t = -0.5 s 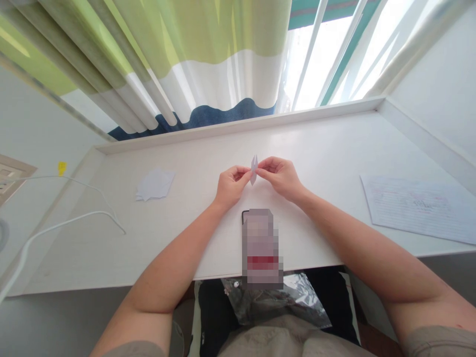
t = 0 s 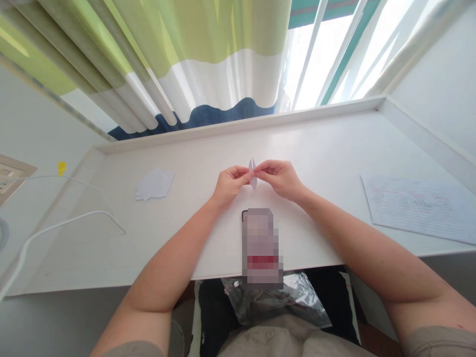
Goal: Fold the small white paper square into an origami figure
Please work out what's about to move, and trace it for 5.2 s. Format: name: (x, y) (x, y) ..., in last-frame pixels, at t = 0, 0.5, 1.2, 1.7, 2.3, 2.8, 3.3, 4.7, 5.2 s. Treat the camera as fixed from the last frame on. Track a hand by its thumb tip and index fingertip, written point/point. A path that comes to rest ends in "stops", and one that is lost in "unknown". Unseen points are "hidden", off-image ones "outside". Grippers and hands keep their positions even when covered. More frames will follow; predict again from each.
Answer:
right hand: (252, 173)/(254, 174) (254, 188)/(247, 176) (254, 183)/(251, 183) (253, 182)/(249, 186) (253, 180)/(251, 185) (255, 173)/(258, 175) (253, 176)/(256, 171) (250, 172)/(257, 173) (251, 171)/(255, 173)

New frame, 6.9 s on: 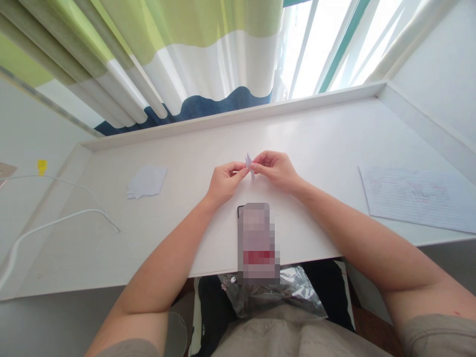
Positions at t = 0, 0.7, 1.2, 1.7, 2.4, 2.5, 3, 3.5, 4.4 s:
left hand: (255, 168)/(250, 172) (251, 165)/(243, 166) (250, 165)/(244, 167) (255, 171)/(246, 168) (251, 166)/(240, 163) (251, 166)/(240, 166) (249, 167)/(246, 167) (246, 172)/(251, 166) (247, 168)/(248, 169)

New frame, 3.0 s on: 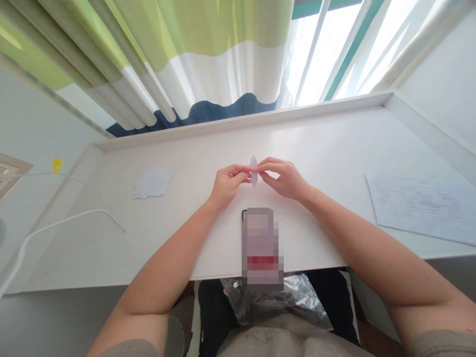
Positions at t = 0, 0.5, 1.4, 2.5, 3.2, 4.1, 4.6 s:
right hand: (256, 175)/(252, 178) (260, 173)/(254, 172) (258, 173)/(255, 176) (251, 166)/(258, 168) (252, 168)/(257, 168) (255, 174)/(252, 177) (253, 172)/(260, 172)

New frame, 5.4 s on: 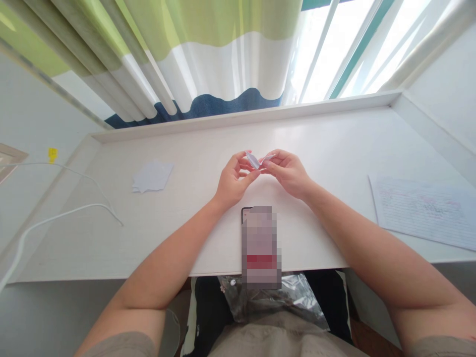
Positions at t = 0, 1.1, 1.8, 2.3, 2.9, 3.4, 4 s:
left hand: (263, 172)/(253, 155) (262, 169)/(255, 172) (258, 166)/(249, 164) (255, 165)/(253, 163) (261, 170)/(258, 169) (261, 169)/(257, 169) (261, 167)/(252, 169)
right hand: (262, 163)/(265, 163) (257, 171)/(259, 166) (260, 171)/(259, 163) (258, 171)/(258, 164) (260, 166)/(264, 171) (256, 168)/(260, 172) (254, 167)/(257, 171)

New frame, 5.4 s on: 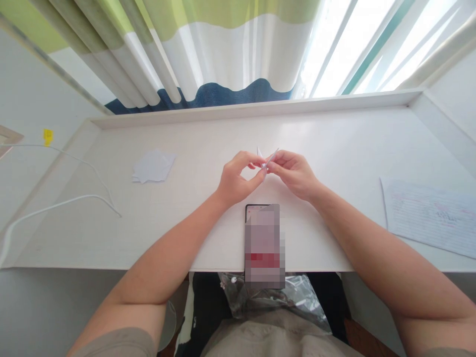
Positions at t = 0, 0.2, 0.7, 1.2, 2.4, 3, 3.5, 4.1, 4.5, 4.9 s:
left hand: (270, 171)/(266, 167) (269, 166)/(264, 166) (271, 162)/(256, 163) (267, 162)/(263, 164) (268, 159)/(263, 166) (269, 162)/(266, 165) (270, 158)/(261, 166) (273, 163)/(264, 164) (270, 162)/(262, 164) (270, 159)/(259, 157)

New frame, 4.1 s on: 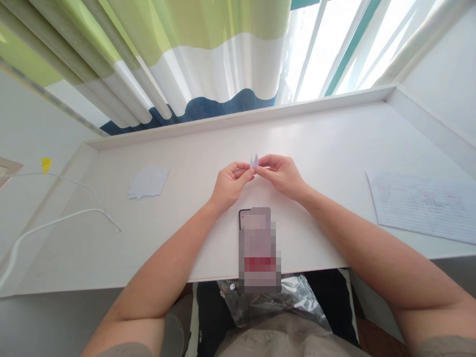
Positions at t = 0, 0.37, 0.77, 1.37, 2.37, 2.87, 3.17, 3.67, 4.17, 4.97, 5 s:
left hand: (258, 169)/(252, 170) (256, 168)/(251, 170) (256, 166)/(247, 164) (256, 166)/(247, 166) (255, 167)/(240, 172) (259, 173)/(247, 172) (256, 172)/(247, 171) (259, 171)/(249, 169) (258, 170)/(245, 167) (256, 171)/(252, 170) (257, 171)/(253, 169)
right hand: (250, 169)/(255, 169) (249, 167)/(251, 168) (251, 167)/(254, 168) (251, 168)/(253, 169) (253, 169)/(247, 160) (251, 168)/(251, 171) (252, 173)/(250, 174) (250, 174)/(259, 169) (251, 172)/(261, 165) (248, 172)/(256, 163) (248, 171)/(255, 164)

